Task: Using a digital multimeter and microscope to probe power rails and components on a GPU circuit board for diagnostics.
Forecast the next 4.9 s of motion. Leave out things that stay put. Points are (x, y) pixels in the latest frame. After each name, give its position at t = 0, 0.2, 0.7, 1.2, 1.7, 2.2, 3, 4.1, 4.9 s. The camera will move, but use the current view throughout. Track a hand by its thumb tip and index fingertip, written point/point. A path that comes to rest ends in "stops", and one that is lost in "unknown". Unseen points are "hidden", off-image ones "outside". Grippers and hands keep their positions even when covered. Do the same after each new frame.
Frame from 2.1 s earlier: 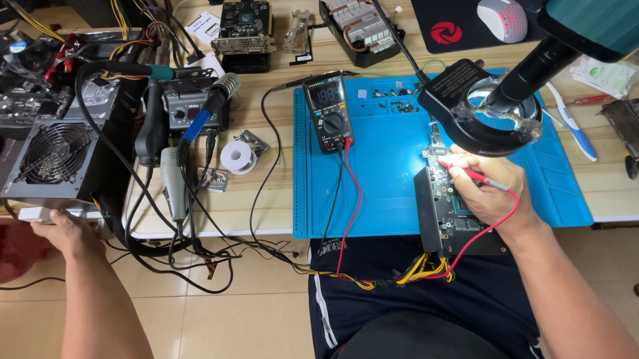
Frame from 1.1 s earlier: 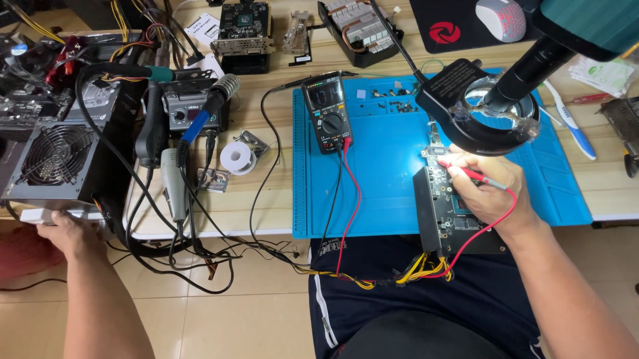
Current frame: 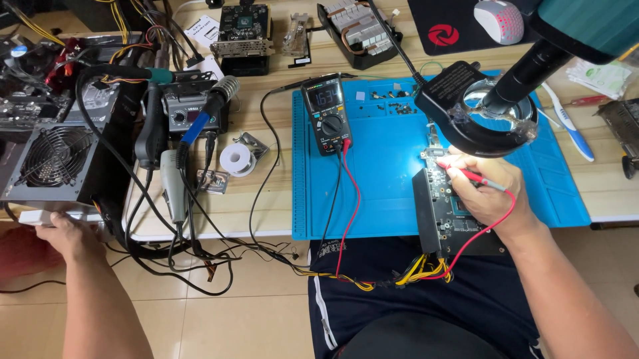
red multimeter probe: (471, 177) (471, 176) (471, 177) (472, 172) (477, 188) (469, 185) (481, 190) (481, 188) (472, 191)
left hand: (51, 215)/(38, 218) (51, 215)/(37, 219) (51, 216)/(42, 223) (50, 214)/(53, 221) (71, 246)/(69, 244) (237, 316)/(226, 312) (314, 297)/(313, 284) (440, 187)/(418, 168) (425, 151)/(411, 146)

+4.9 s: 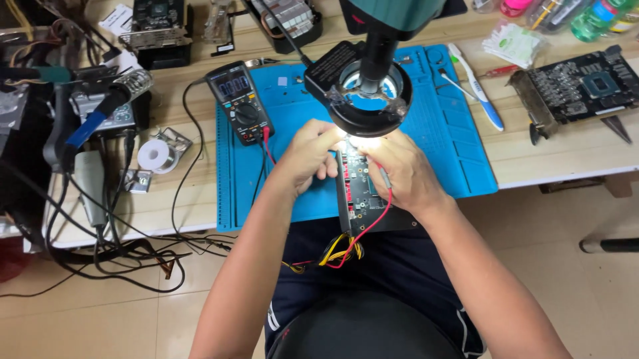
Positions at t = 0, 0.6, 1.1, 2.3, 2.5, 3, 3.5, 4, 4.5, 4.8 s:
red multimeter probe: (381, 172) (387, 181) (387, 182) (434, 138) (437, 140) (424, 144) (426, 145) (422, 143) (425, 144) (431, 141)
left hand: (345, 134)/(339, 130) (351, 141)/(364, 120) (346, 145)/(359, 123) (347, 146)/(357, 130) (347, 147)/(356, 132) (352, 151)/(360, 138) (355, 149)/(361, 138) (362, 147)/(368, 138) (356, 154)/(371, 136) (352, 153)/(374, 130)
right hand: (365, 152)/(357, 154) (381, 160)/(368, 159) (378, 162)/(368, 164) (417, 119)/(407, 120) (420, 119)/(406, 122) (400, 133)/(403, 149) (401, 138)/(407, 150) (392, 141)/(400, 149) (399, 140)/(403, 147) (401, 137)/(407, 144)

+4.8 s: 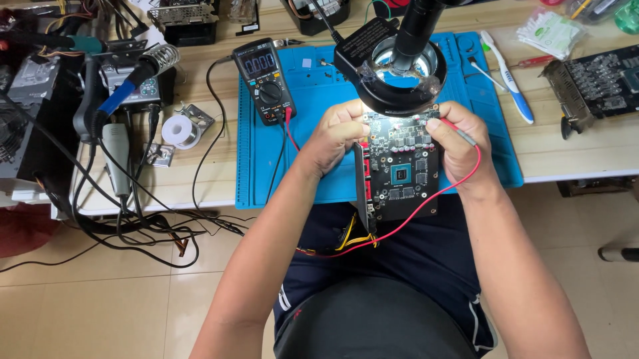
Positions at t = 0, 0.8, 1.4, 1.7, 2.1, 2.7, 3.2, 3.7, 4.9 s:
red multimeter probe: (454, 129) (439, 118) (436, 122) (431, 122) (428, 123) (427, 124) (428, 124) (428, 124) (415, 139)
left hand: (374, 136)/(398, 113) (364, 136)/(382, 109) (357, 129)/(358, 96) (357, 122)/(361, 104) (366, 131)/(365, 114) (365, 131)/(368, 128) (364, 129)/(363, 136) (366, 132)/(365, 134) (363, 132)/(363, 108)
right hand: (424, 123)/(429, 131) (417, 117)/(419, 107) (416, 128)/(420, 115) (415, 131)/(421, 117) (415, 130)/(418, 114) (406, 130)/(414, 115) (406, 129)/(414, 118) (405, 128)/(413, 118) (400, 135)/(398, 130)

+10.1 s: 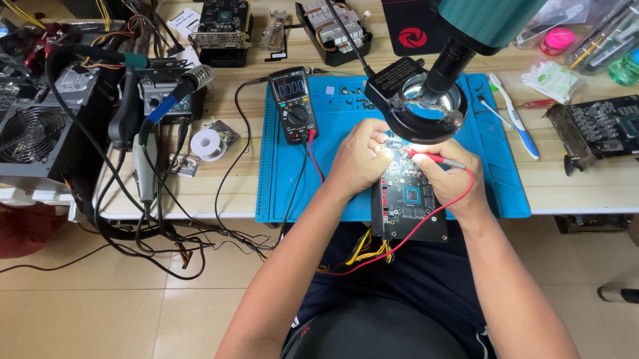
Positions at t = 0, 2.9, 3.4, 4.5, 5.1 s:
red multimeter probe: (433, 158) (450, 153) stops
left hand: (386, 154)/(387, 128) (382, 150)/(382, 137) (382, 153)/(381, 140) (381, 151)/(380, 134) (379, 150)/(384, 128)
right hand: (412, 157)/(416, 149) (403, 345)/(399, 342) (418, 318)/(414, 318) (463, 311)/(456, 325) (454, 157)/(465, 154)

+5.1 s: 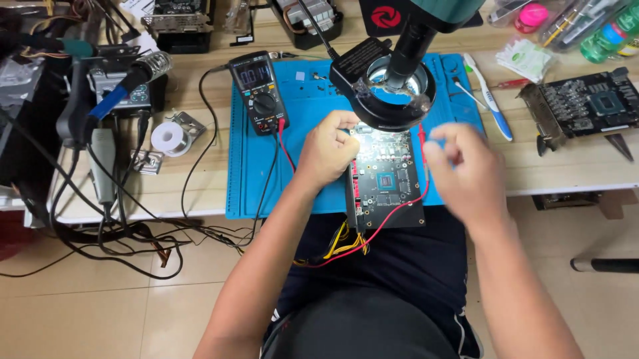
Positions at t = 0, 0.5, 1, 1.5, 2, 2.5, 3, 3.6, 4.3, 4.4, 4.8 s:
red multimeter probe: (422, 142) (417, 144) (426, 136) (437, 132) (430, 144) (431, 147) (437, 148) (434, 146) (448, 143) (449, 143) (458, 142)
left hand: (351, 144)/(356, 121) (353, 145)/(357, 123) (349, 149)/(353, 132) (362, 142)/(367, 134) (361, 136)/(363, 125) (364, 135)/(367, 126) stops
right hand: (425, 151)/(436, 147) (415, 152)/(414, 131) (433, 151)/(436, 125) (442, 150)/(421, 139) (431, 152)/(427, 136) (414, 149)/(421, 135) (416, 151)/(425, 137) (415, 148)/(421, 137) (434, 137)/(433, 130) (438, 136)/(433, 130) (448, 137)/(438, 130)

